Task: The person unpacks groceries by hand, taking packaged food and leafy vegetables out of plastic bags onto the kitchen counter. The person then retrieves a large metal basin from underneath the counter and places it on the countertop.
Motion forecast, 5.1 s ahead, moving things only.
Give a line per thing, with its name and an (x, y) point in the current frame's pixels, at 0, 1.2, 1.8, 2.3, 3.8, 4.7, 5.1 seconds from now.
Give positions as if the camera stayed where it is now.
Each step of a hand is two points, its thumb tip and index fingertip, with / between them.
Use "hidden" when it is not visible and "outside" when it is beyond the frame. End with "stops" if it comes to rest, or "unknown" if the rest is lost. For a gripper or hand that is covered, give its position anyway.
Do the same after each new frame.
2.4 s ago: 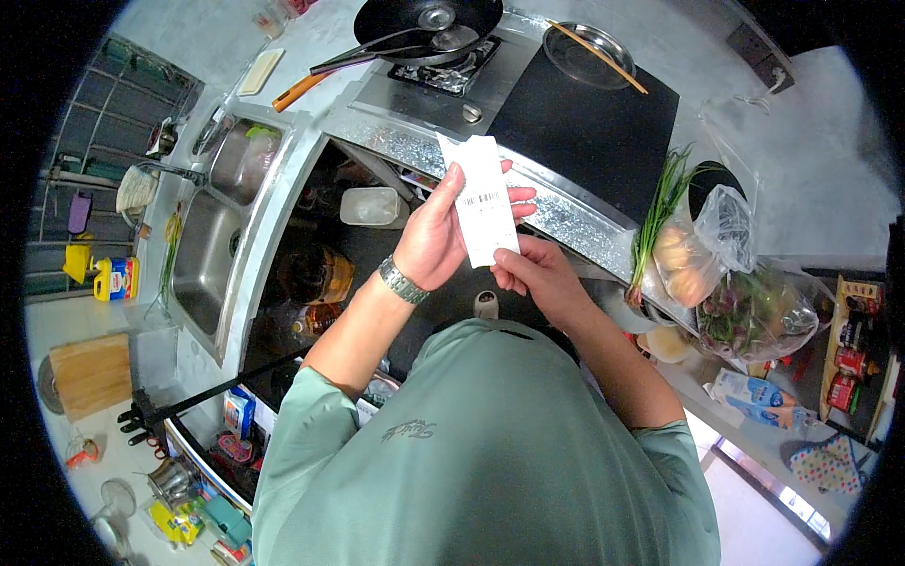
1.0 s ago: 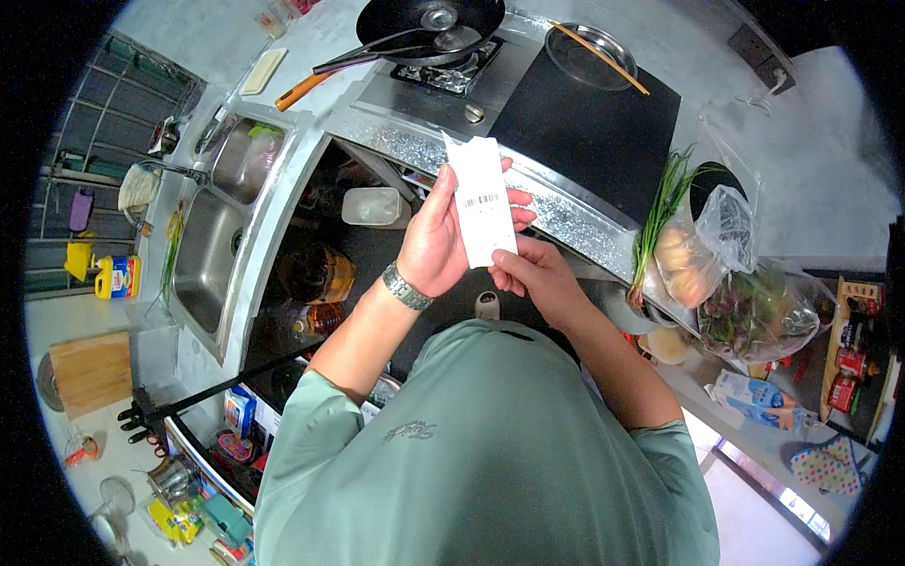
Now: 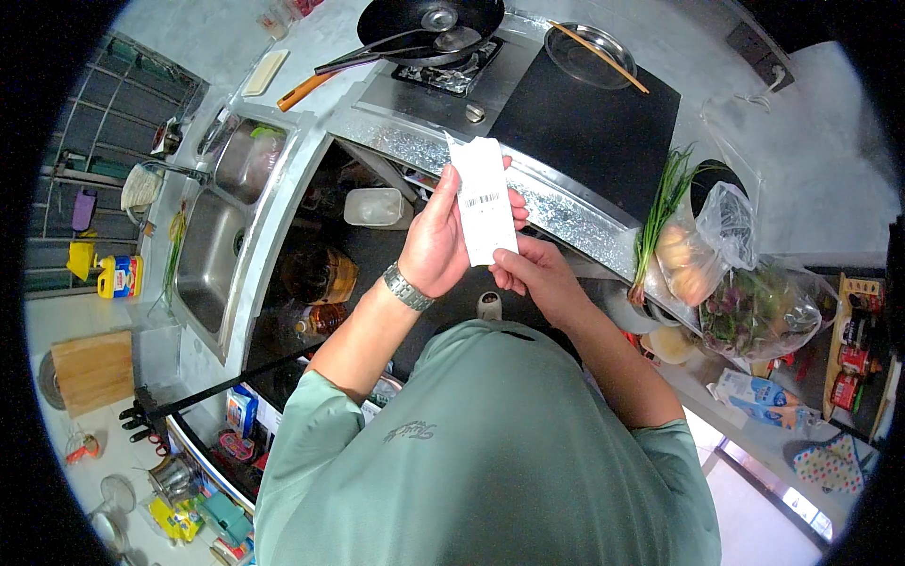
white paper receipt: (484, 201) (481, 200) (481, 200) (480, 199) (491, 218) (505, 280) (526, 281)
right hand: (497, 254)/(494, 271) (496, 255)/(493, 270) (495, 256)/(492, 270) (496, 253)/(492, 267) (508, 271)/(504, 283) (514, 280)/(506, 280) (556, 291)/(557, 284)

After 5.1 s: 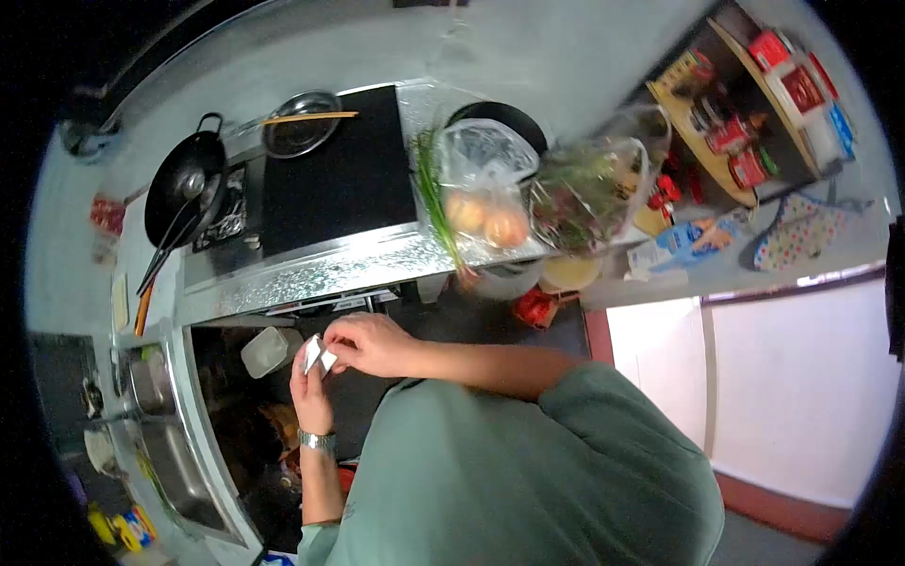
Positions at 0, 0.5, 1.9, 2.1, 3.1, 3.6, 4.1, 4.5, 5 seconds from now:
white paper receipt: (318, 355) (383, 349) (232, 455) (229, 442) (176, 398) (177, 404) (177, 409) (175, 406) hidden
left hand: (313, 361)/(314, 340) (366, 342)/(373, 341) (232, 449)/(243, 448) (227, 437)/(239, 436) (173, 403)/(182, 392) (178, 408)/(189, 410) (170, 408)/(182, 408) (174, 408)/(182, 406) (184, 402)/(192, 407)
right hand: (334, 349)/(337, 342) (393, 364)/(371, 320) (236, 458)/(222, 448) (229, 442)/(220, 435) (172, 396)/(172, 401) (178, 409)/(177, 410) (174, 404)/(178, 408) stops

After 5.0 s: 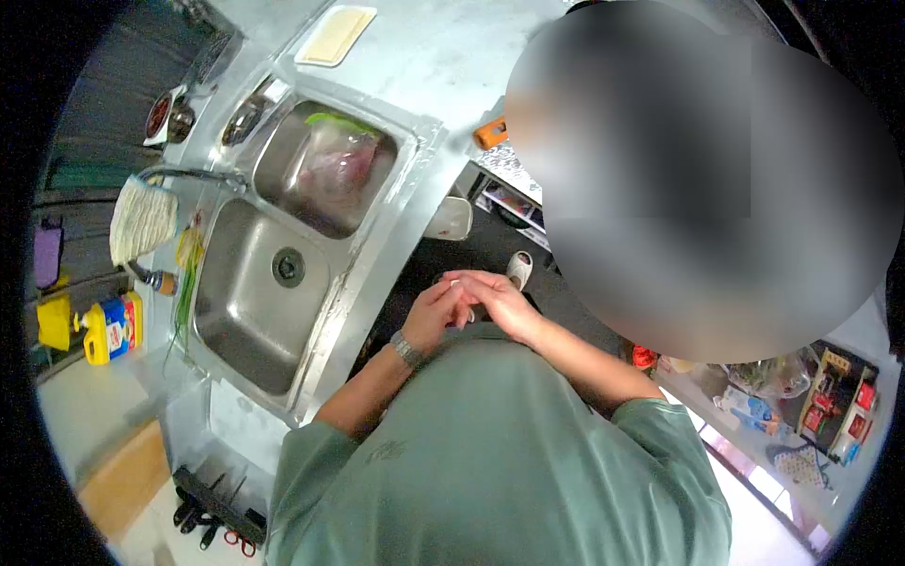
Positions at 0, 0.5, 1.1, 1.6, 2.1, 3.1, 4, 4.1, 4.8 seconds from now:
left hand: (459, 283)/(469, 298) (470, 283)/(487, 288) (445, 289)/(463, 291) (425, 308)/(436, 306) (472, 298)/(478, 292) (575, 353)/(569, 323) (501, 245)/(501, 213) (495, 224)/(496, 194) (504, 206)/(509, 190)
right hand: (465, 284)/(446, 278) (480, 299)/(477, 286) (465, 261)/(466, 249) (508, 275)/(512, 267) (551, 327)/(553, 319) (610, 362)/(608, 352) (572, 306)/(571, 295) (569, 300)/(567, 290) (589, 308)/(588, 300)

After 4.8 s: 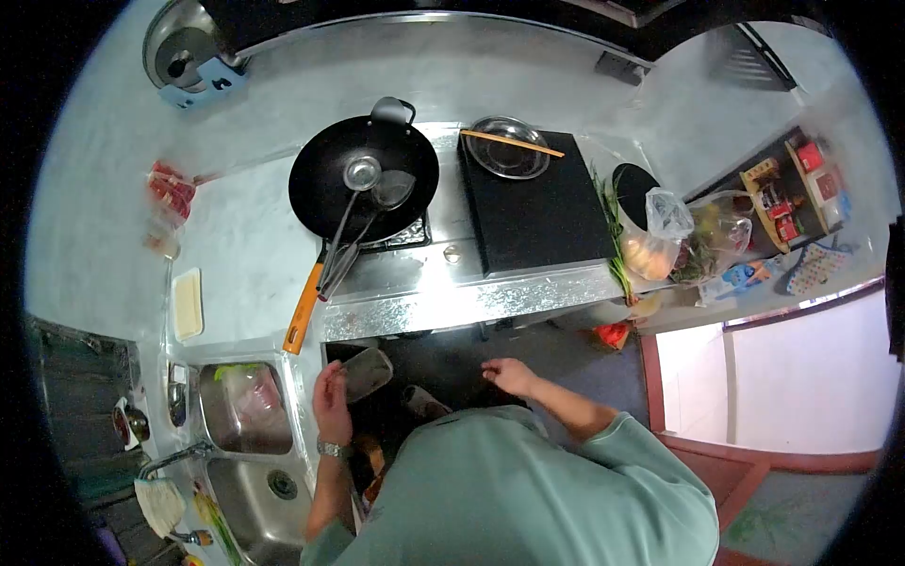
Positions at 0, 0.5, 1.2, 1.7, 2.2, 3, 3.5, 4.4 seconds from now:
shallow steel dish: (506, 149) (506, 149) (506, 149) (506, 150) (501, 153) (380, 190) (216, 233) (233, 231)
pair of wooden chopsticks: (513, 141) (513, 141) (503, 142) (532, 133) (532, 138) (418, 114) (226, 182) (243, 203)
left hand: (337, 377)/(335, 362) (383, 385)/(378, 373) (427, 403)/(420, 396) (435, 407)/(427, 401) (434, 407)/(426, 401) (334, 428)/(308, 413) (285, 420)/(266, 417) (275, 416)/(255, 415)
right hand: (485, 373)/(484, 366) (505, 291)/(504, 309) (534, 153)/(537, 142) (551, 148)/(557, 148) (543, 161)/(544, 164) (438, 169)/(433, 173) (239, 211)/(245, 213) (247, 211)/(258, 208)

